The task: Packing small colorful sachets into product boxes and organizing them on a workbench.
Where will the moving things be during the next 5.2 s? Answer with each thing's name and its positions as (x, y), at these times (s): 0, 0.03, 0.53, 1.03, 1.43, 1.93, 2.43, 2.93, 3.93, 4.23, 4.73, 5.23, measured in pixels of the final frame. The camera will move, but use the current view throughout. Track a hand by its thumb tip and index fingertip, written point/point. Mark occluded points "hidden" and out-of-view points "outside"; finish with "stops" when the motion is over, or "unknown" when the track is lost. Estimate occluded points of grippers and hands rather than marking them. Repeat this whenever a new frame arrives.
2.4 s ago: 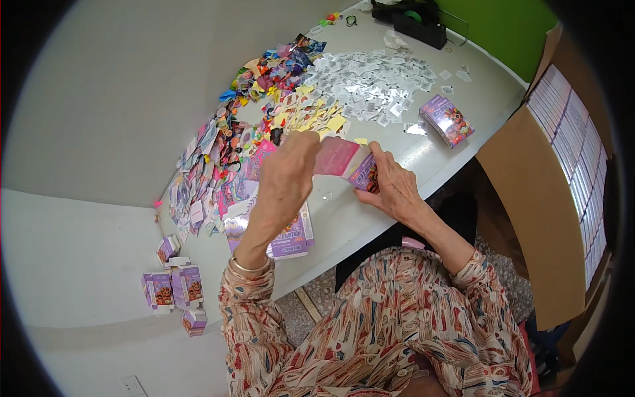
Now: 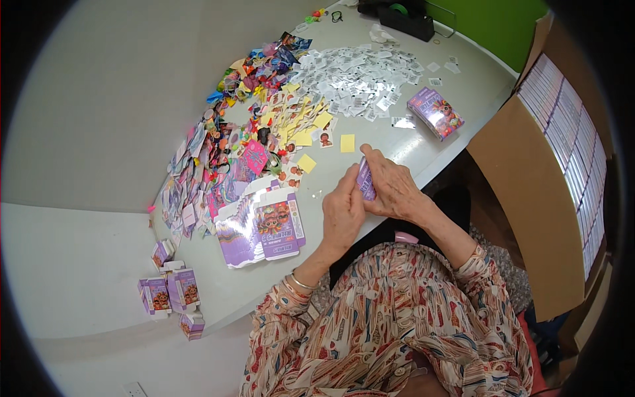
purple doll-print product box: (366, 180) (366, 180) (378, 182) (401, 146) (414, 152) stops
purple doll-print product box: (277, 225) (277, 225) (277, 225) (277, 225) (278, 226) (308, 203) (340, 198) (352, 208) (360, 207) (364, 206) stops
left hand: (355, 186)/(355, 168) (356, 189)/(356, 168) (368, 178)/(368, 164) (269, 181)/(251, 162) (290, 227)/(281, 201) (311, 178)/(303, 182) (324, 194)/(320, 178) (333, 208)/(330, 176) (352, 216)/(343, 177) (345, 200)/(339, 180) (337, 189)/(341, 182) (340, 200)/(343, 186)
right hand: (363, 196)/(366, 146) (363, 195)/(366, 146) (373, 191)/(372, 157) (386, 159)/(394, 118) (335, 222)/(337, 187) (303, 221)/(322, 169) (326, 211)/(343, 171) (352, 202)/(344, 199) (361, 186)/(364, 195) (363, 183)/(363, 189) (363, 188)/(362, 193) (360, 187)/(360, 191)

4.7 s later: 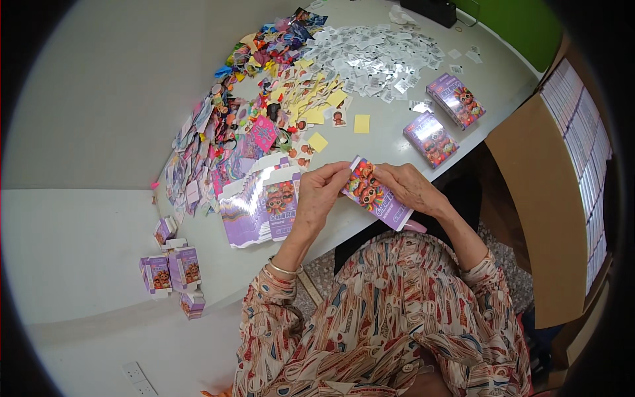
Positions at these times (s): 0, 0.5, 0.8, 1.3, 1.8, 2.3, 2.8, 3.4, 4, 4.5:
purple doll-print product box: (377, 194) (379, 195) (366, 166) (397, 164) (389, 175) (423, 180) (445, 184) (449, 186) (453, 175) (436, 164)
yellow-backed sticker: (317, 142) (317, 142) (317, 142) (318, 137) (365, 160) hidden hidden hidden hidden hidden
small silver sachet: (420, 106) (420, 106) (420, 106) (420, 106) (420, 106) (420, 106) (420, 106) (420, 104) (420, 101) (421, 131)
left hand: (348, 170)/(352, 164) (350, 183)/(355, 168) (341, 169)/(347, 161) (322, 144)/(309, 135) (359, 165)/(359, 156) (396, 104)/(396, 97) (417, 106)/(415, 100) (432, 110)/(426, 102) (421, 110)/(419, 104) (415, 127)/(411, 122)
right hand: (376, 171)/(373, 177) (373, 171)/(371, 174) (381, 194)/(378, 138) (391, 191)/(406, 140) (392, 204)/(405, 163) (416, 209)/(434, 165) (438, 215)/(457, 180) (440, 217)/(460, 183) (444, 201)/(465, 172) (433, 189)/(453, 159)

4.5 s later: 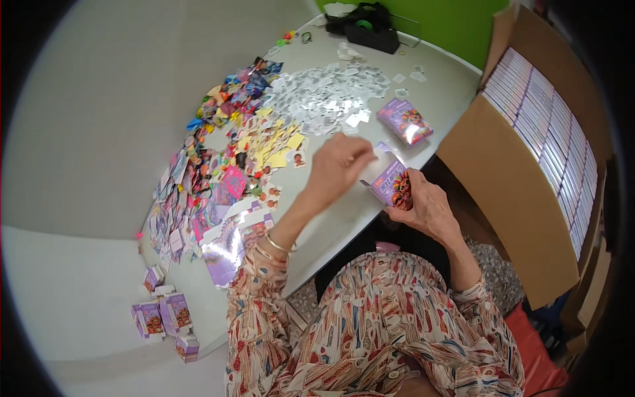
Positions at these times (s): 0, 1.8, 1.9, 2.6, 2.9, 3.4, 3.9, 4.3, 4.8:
purple doll-print product box: (393, 186) (325, 193) (325, 191) (329, 194) (324, 189) stops
small black wrapped trinket: (241, 159) (241, 159) (241, 159) (241, 159) (240, 159) (239, 159) (301, 178) (301, 178) hidden
left hand: (368, 156)/(364, 152) (225, 179)/(219, 176) (224, 176)/(218, 173) (309, 195)/(308, 180) (263, 166)/(260, 162) (238, 160)/(235, 156) (299, 175)/(298, 165) stops
right hand: (394, 209)/(409, 177) (329, 216)/(338, 177) (329, 215)/(338, 176) (335, 217)/(338, 179) (333, 211)/(338, 176) stops

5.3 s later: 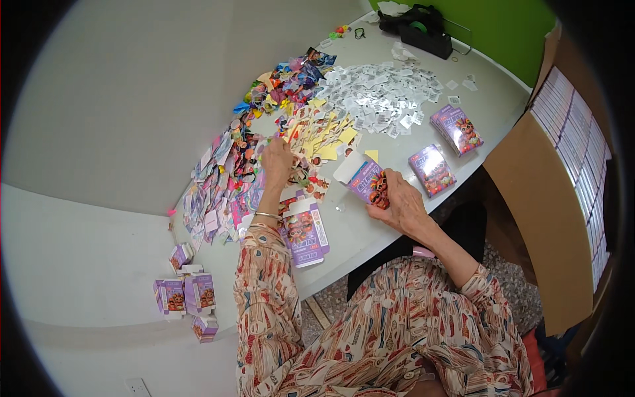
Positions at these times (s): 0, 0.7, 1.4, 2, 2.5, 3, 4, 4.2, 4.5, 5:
purple doll-print product box: (370, 184) (369, 186) (375, 181) (379, 185) (371, 197) (374, 196) (376, 198) (377, 199) (376, 200) (373, 207)
left hand: (286, 143)/(282, 145) (344, 174)/(346, 166) (349, 179)/(349, 173) (369, 188)/(363, 166) (362, 200)/(358, 186) (357, 194)/(356, 179) (367, 196)/(367, 181) (368, 192)/(369, 182) (363, 192)/(365, 182) (370, 202)/(371, 186)
right hand: (373, 209)/(386, 174) (372, 209)/(385, 176) (375, 206)/(391, 172) (372, 206)/(396, 152) (373, 211)/(377, 171) (374, 211)/(378, 171) (373, 215)/(382, 169) (375, 218)/(383, 171) (374, 220)/(383, 173) (374, 223)/(381, 179)

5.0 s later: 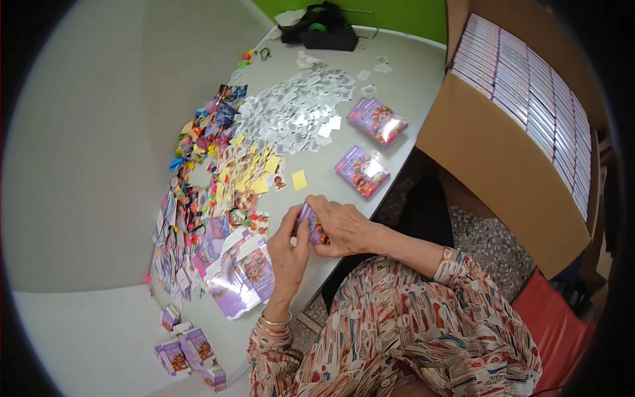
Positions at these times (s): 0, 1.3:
purple doll-print product box: (313, 226) (367, 166)
left hand: (307, 223)/(303, 208) (383, 183)/(355, 148)
right hand: (319, 240)/(312, 197) (383, 195)/(367, 146)

